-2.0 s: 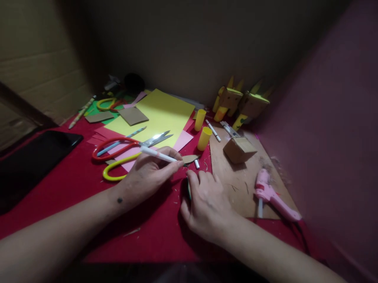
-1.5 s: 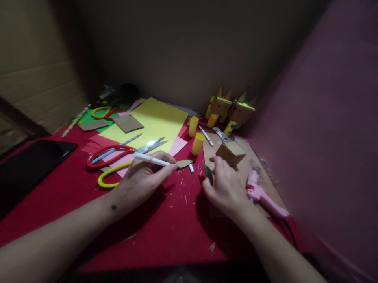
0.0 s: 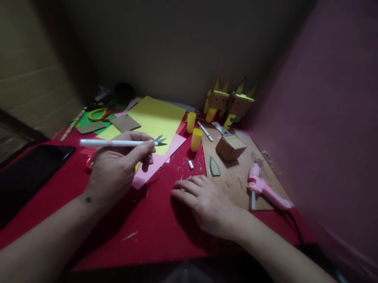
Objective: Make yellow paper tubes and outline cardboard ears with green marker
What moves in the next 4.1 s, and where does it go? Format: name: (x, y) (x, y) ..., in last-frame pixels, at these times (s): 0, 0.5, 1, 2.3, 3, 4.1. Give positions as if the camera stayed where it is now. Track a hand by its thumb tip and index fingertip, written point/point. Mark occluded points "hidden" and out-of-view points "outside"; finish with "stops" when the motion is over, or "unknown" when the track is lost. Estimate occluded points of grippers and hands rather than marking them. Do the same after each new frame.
white marker with green tip: (121, 143) (136, 154) (157, 174) (163, 175) stops
pointed brown cardboard ear: (180, 182) (179, 196) (182, 189) (186, 182) stops
left hand: (156, 142)/(153, 143) (165, 155)/(164, 158) (178, 174)/(179, 178) (183, 175)/(182, 180) stops
right hand: (188, 199)/(173, 194) (184, 201)/(177, 197) (184, 203)/(181, 197) (184, 201)/(182, 201) (185, 198)/(179, 198) (185, 199)/(180, 198)

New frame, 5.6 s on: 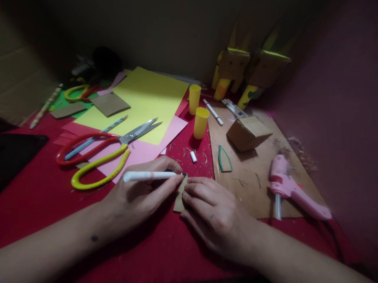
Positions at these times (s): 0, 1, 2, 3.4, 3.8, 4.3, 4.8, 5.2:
white marker with green tip: (153, 175) (152, 176) (148, 179) (149, 181) (147, 182) (151, 180) stops
left hand: (181, 175)/(181, 181) (180, 177)/(179, 183) (179, 180)/(179, 184) (178, 183)/(177, 190) (176, 182)/(176, 193) (178, 180)/(180, 185) stops

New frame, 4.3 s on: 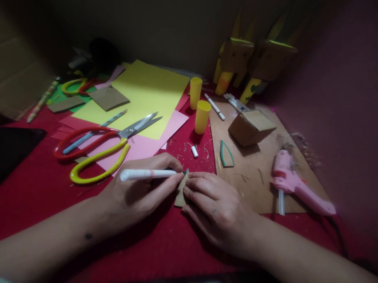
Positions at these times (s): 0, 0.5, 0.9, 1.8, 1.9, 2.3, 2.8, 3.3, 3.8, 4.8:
white marker with green tip: (151, 174) (153, 174) (151, 175) (151, 178) (152, 178) (149, 180) (148, 182) (148, 182) (148, 183) (146, 186)
left hand: (179, 174)/(181, 180) (180, 175)/(182, 180) (179, 174)/(182, 179) (178, 177)/(179, 184) (179, 177)/(180, 183) (177, 179)/(176, 188) (178, 178)/(178, 185) (177, 180)/(178, 185) (177, 182)/(177, 188) (177, 183)/(177, 188)

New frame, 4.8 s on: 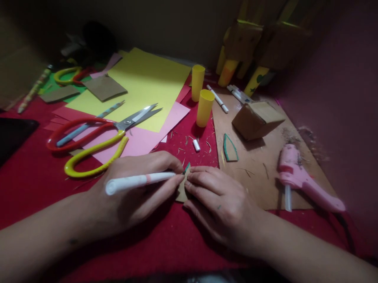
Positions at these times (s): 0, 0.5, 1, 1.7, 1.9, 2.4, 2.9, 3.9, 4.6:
right hand: (186, 198)/(183, 193) (188, 198)/(185, 200) (188, 199)/(185, 199) (188, 198)/(185, 201) (188, 198)/(185, 200) (187, 198)/(185, 199) (187, 198)/(183, 192) (187, 198)/(184, 194) (188, 198)/(187, 201)

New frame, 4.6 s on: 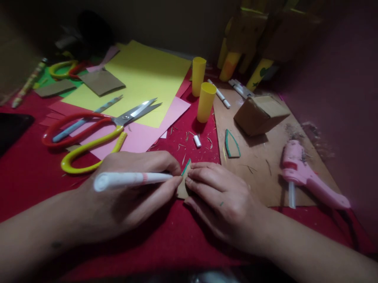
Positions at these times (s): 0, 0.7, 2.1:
white marker with green tip: (138, 179) (145, 172) (139, 176)
left hand: (177, 176)/(175, 185) (180, 172)/(180, 174) (176, 173)/(177, 180)
right hand: (188, 195)/(187, 198) (188, 194)/(185, 194) (187, 194)/(182, 186)

